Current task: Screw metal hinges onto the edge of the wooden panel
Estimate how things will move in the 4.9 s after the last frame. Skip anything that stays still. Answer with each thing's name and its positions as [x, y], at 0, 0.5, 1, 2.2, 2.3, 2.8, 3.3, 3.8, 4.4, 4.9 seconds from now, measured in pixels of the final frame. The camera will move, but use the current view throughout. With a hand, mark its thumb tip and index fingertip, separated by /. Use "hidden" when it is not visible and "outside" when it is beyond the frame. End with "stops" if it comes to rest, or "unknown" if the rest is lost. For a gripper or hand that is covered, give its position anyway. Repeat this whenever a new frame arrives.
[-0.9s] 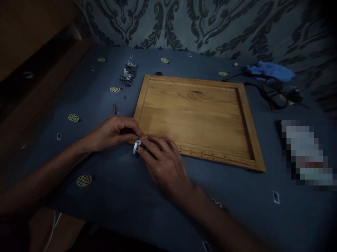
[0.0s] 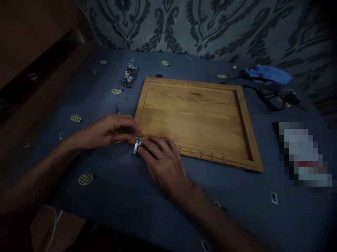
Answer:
yellow and black screwdriver: [118, 139] [118, 139] [118, 139] [118, 139] [118, 139] [118, 139] [118, 139] [118, 131] [109, 104] [116, 110]
left hand: [136, 140]/[141, 137] [137, 158]/[142, 140] [138, 157]/[142, 141] [138, 157]/[143, 142] [138, 157]/[142, 142] [138, 157]/[141, 142] [137, 157]/[140, 141] [113, 123]/[122, 127] [114, 114]/[112, 109] [125, 106]/[117, 103]

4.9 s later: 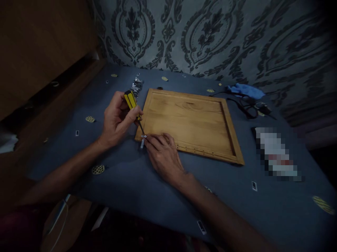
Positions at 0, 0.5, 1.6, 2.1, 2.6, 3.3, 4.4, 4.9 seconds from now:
yellow and black screwdriver: [134, 110] [139, 115] [142, 115] [141, 113] stops
left hand: [142, 107]/[134, 106] [145, 115]/[138, 111] [151, 120]/[144, 107] [150, 120]/[140, 87] [148, 114]/[151, 92] [150, 113]/[147, 94] [148, 113]/[147, 96] [150, 116]/[149, 86]

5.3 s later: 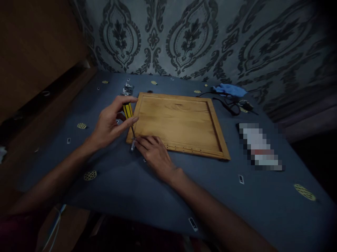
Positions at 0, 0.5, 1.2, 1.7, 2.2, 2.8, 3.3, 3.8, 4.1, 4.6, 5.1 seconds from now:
left hand: [139, 119]/[138, 102] [140, 118]/[141, 101] [138, 121]/[143, 102] [140, 120]/[141, 102] [139, 120]/[140, 102] [139, 120]/[141, 101] [140, 121]/[141, 101] [139, 119]/[140, 100] [139, 120]/[141, 99] [138, 120]/[140, 100] [137, 118]/[135, 95]

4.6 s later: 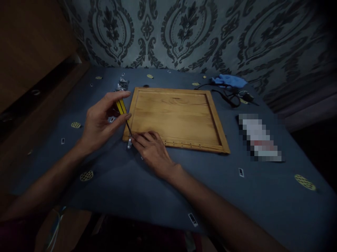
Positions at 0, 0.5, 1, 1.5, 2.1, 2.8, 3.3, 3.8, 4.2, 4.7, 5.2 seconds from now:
yellow and black screwdriver: [124, 114] [122, 112] [125, 114] [125, 115] [126, 117] [128, 117] [127, 116] [128, 116] stops
left hand: [132, 116]/[133, 94] [130, 114]/[127, 89] [132, 117]/[132, 96] [134, 121]/[133, 97] [133, 118]/[135, 98] [135, 122]/[137, 99] [133, 120]/[133, 96] [134, 120]/[135, 98] [135, 121]/[135, 101] [136, 123]/[137, 104] [137, 122]/[136, 104]

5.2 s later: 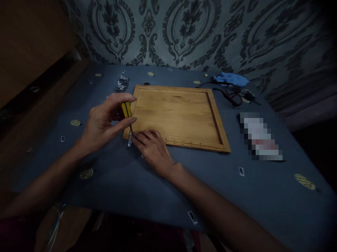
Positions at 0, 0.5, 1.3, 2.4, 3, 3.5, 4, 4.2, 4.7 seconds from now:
left hand: [137, 120]/[137, 102] [136, 118]/[138, 100] [135, 119]/[138, 100] [131, 119]/[133, 95] [133, 119]/[138, 99] [131, 119]/[138, 99] [134, 120]/[138, 100] [134, 120]/[140, 101] [135, 123]/[139, 98]

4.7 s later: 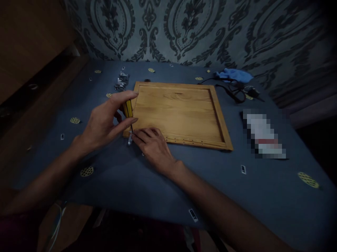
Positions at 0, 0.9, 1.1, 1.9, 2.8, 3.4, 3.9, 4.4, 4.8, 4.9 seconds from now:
left hand: [135, 120]/[139, 94] [136, 123]/[146, 102] [133, 123]/[140, 97] [133, 119]/[140, 96] [135, 120]/[139, 97] [132, 118]/[137, 94] [133, 119]/[139, 96] [134, 117]/[139, 97] [135, 117]/[139, 93] [135, 118]/[139, 93]

